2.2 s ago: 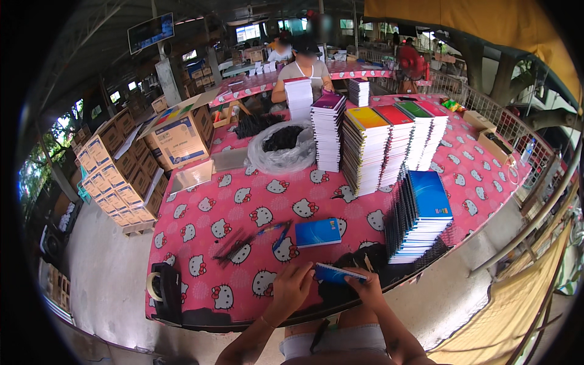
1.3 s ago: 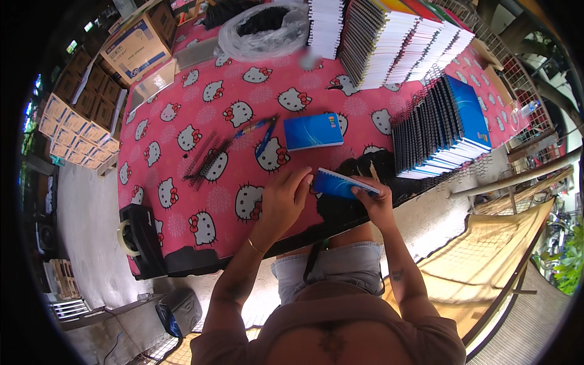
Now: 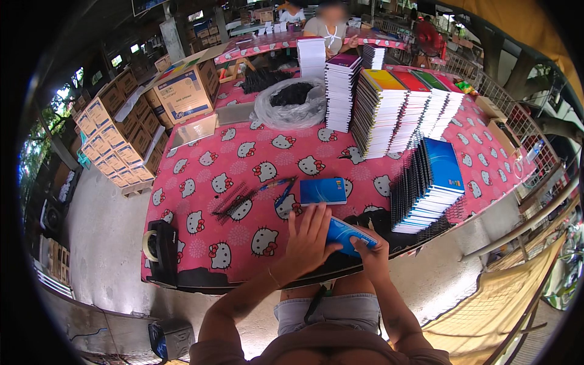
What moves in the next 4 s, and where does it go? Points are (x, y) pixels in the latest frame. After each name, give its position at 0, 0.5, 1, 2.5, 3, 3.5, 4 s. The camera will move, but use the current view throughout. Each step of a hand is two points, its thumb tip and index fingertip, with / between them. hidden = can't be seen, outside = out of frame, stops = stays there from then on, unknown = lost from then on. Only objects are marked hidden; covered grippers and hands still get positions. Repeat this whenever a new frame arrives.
blue notebook: (349, 237) (344, 280) (329, 286) (315, 236) (318, 234) (323, 236) (326, 241)
black spiral coil: (328, 217) (311, 260) (310, 274) (299, 232) (300, 226) (310, 223) (320, 232)
left hand: (341, 246)/(328, 213) (335, 275)/(307, 235) (323, 275)/(297, 242) (300, 238)/(292, 231) (299, 234)/(301, 221) (315, 229)/(293, 194) (328, 242)/(303, 206)
right hand: (353, 239)/(352, 231) (369, 280)/(369, 267) (368, 284)/(368, 270) (324, 238)/(320, 229) (325, 237)/(322, 228) (325, 236)/(323, 225) (323, 241)/(323, 224)

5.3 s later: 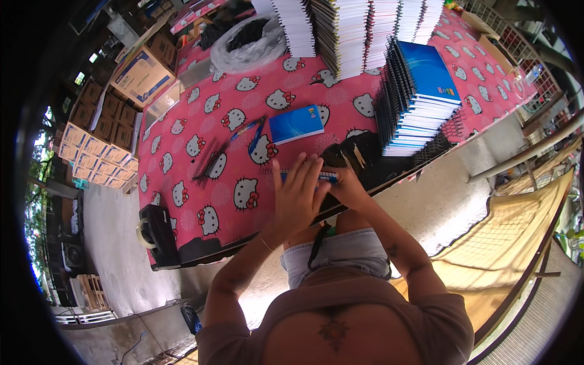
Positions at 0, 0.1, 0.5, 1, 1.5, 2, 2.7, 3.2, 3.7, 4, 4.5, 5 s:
blue notebook: (315, 177) (326, 179) (323, 188) (407, 134) (430, 68) stops
blue notebook: (297, 123) (297, 123) (297, 123) (297, 123) (296, 123) (296, 122) (322, 173) (315, 170) (313, 169) (314, 170) (328, 178) (326, 175)
black spiral coil: (319, 175) (327, 175) (359, 164) (441, 135) hidden hidden hidden hidden hidden hidden hidden hidden
black spiral coil: hidden hidden hidden hidden hidden hidden (209, 161) (238, 161) (267, 169) (277, 166) (306, 165) (312, 160)
left hand: (329, 189)/(320, 166) (323, 178)/(320, 164) (324, 183)/(321, 171) (410, 131)/(424, 95) (413, 30)/(410, 20) (291, 143)/(294, 131) (223, 150)/(216, 145) (252, 159)/(249, 152) (275, 174)/(275, 167) (282, 172)/(280, 161) (318, 190)/(295, 159) (319, 179)/(291, 144)
right hand: (319, 184)/(315, 170) (322, 185)/(319, 170) (341, 185)/(339, 180) (413, 164)/(435, 109) (447, 65)/(451, 53) (356, 165)/(351, 148) (328, 175)/(324, 166) (322, 173)/(316, 162) (321, 173)/(315, 162) (321, 174)/(316, 165) (330, 179)/(327, 169) (328, 176)/(325, 166)

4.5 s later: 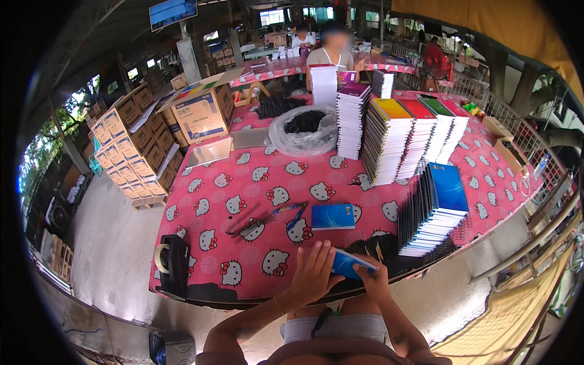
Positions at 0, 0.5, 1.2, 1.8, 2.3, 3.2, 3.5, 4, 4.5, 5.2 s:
blue notebook: (350, 265) (350, 262) (346, 262) (336, 262) (343, 268) (340, 270) (338, 271) (343, 269) stops
black spiral coil: (338, 251) (344, 247) (347, 251) (334, 256) (343, 264) (344, 264) (340, 264) (343, 264) stops
left hand: (342, 273)/(330, 244) (345, 264)/(330, 231) (345, 286)/(334, 250) (352, 291)/(346, 258) (344, 271)/(343, 259) (340, 271)/(340, 262) (338, 272)/(338, 262) (341, 271)/(342, 262) (343, 272)/(343, 260) (341, 276)/(346, 264)
right hand: (353, 266)/(352, 258) (354, 263)/(352, 254) (351, 265)/(349, 256) (343, 267)/(340, 257) (338, 270)/(339, 257) (348, 271)/(349, 262) (345, 271)/(347, 264) (348, 270)/(349, 262) (350, 269)/(352, 260) (356, 271)/(355, 266)

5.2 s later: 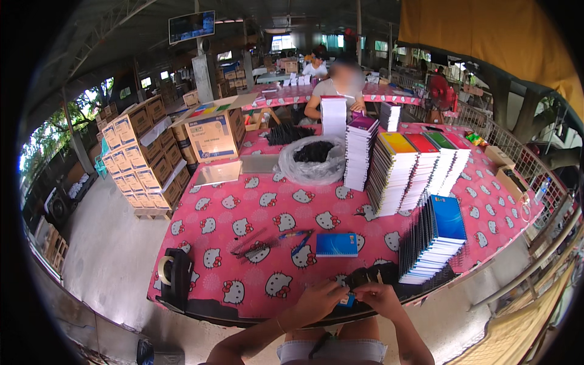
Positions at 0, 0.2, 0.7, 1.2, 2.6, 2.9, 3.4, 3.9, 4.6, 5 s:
blue notebook: (345, 299) (345, 302) (345, 292) (346, 294) (347, 301) (345, 298) (396, 258) (448, 204) (447, 212) (447, 212)
blue notebook: (337, 245) (337, 245) (337, 245) (337, 245) (337, 245) (337, 245) (337, 245) (337, 245) (338, 243) (342, 255)
black spiral coil: (347, 290) (348, 290) (348, 291) (349, 291) (348, 298) (365, 281) (396, 245) (427, 201) hidden hidden
left hand: (342, 300)/(347, 290) (340, 300)/(348, 291) (343, 296)/(347, 287) (345, 296)/(347, 285) (337, 299)/(345, 290) (336, 303)/(343, 295) (337, 302)/(347, 294) (425, 210)/(441, 206) (327, 259)/(334, 250) (333, 265)/(344, 252)
right hand: (357, 297)/(356, 292) (359, 299)/(357, 295) (355, 296)/(356, 288) (353, 297)/(355, 289) (342, 305)/(345, 294) (350, 303)/(352, 289) (480, 242)/(482, 229) (459, 224)/(458, 204) (443, 337)/(452, 304) (356, 287)/(372, 263)

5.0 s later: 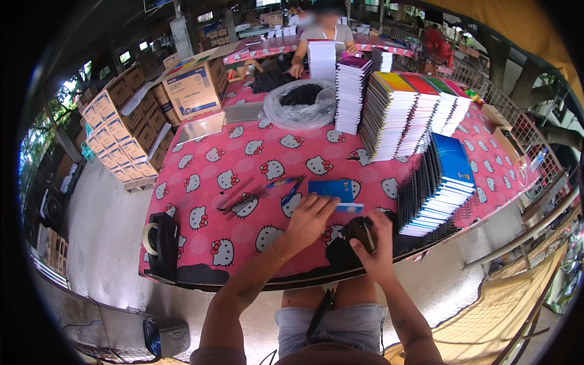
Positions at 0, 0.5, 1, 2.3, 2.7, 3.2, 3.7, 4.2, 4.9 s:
blue notebook: (336, 204) (331, 251) (331, 244) (330, 251) (329, 251) (330, 252) (331, 244) (335, 246) (327, 240)
black spiral coil: hidden (237, 201) (289, 229) (297, 240) (303, 240) (307, 240) (320, 230) (329, 235) (324, 232)
left hand: (326, 216)/(338, 201) (254, 203)/(250, 194) (293, 234)/(294, 227) (304, 246)/(304, 234) (306, 241)/(306, 232) (311, 245)/(309, 234) (325, 237)/(305, 202) (335, 253)/(319, 218) (343, 274)/(331, 240)
right hand: (353, 241)/(370, 213) (340, 258)/(349, 242) (339, 249)/(338, 238) (336, 255)/(334, 246) (337, 255)/(333, 245) (338, 253)/(333, 243) (332, 243)/(332, 230) (335, 244)/(334, 232) (331, 247)/(329, 233)

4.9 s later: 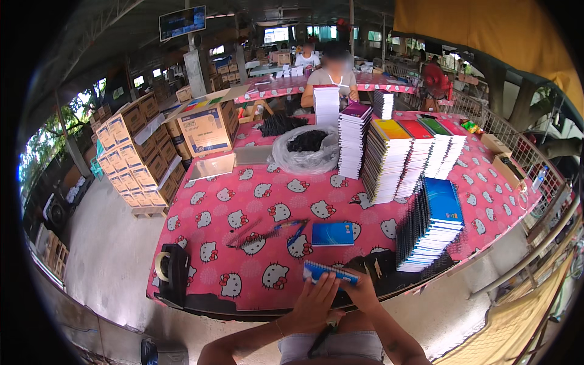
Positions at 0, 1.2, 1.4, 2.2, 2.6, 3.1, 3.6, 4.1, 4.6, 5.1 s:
blue notebook: (330, 276) (327, 281) (327, 283) (327, 284) (338, 291) (393, 252) (455, 189) (447, 200) stops
blue notebook: (332, 234) (332, 234) (332, 234) (332, 234) (332, 234) (332, 234) (332, 234) (336, 234) (351, 278) (341, 278)
black spiral coil: (328, 268) (328, 276) (337, 282) (341, 281) (340, 288) (402, 250) (474, 187) hidden hidden hidden
left hand: (345, 306)/(334, 276) (347, 290)/(342, 274) (339, 286)/(336, 275) (342, 287)/(340, 279) (340, 292)/(336, 284) (341, 285)/(340, 278) (453, 168)/(457, 155) (344, 233)/(345, 225) (319, 254)/(325, 246) (283, 243)/(279, 243)
right hand: (335, 282)/(333, 270) (341, 289)/(341, 281) (336, 289)/(336, 282) (348, 288)/(346, 281) (347, 291)/(345, 288) (345, 281)/(350, 270) (467, 190)/(469, 169) (499, 258)/(497, 242) (358, 281)/(365, 268) (346, 281)/(346, 273)

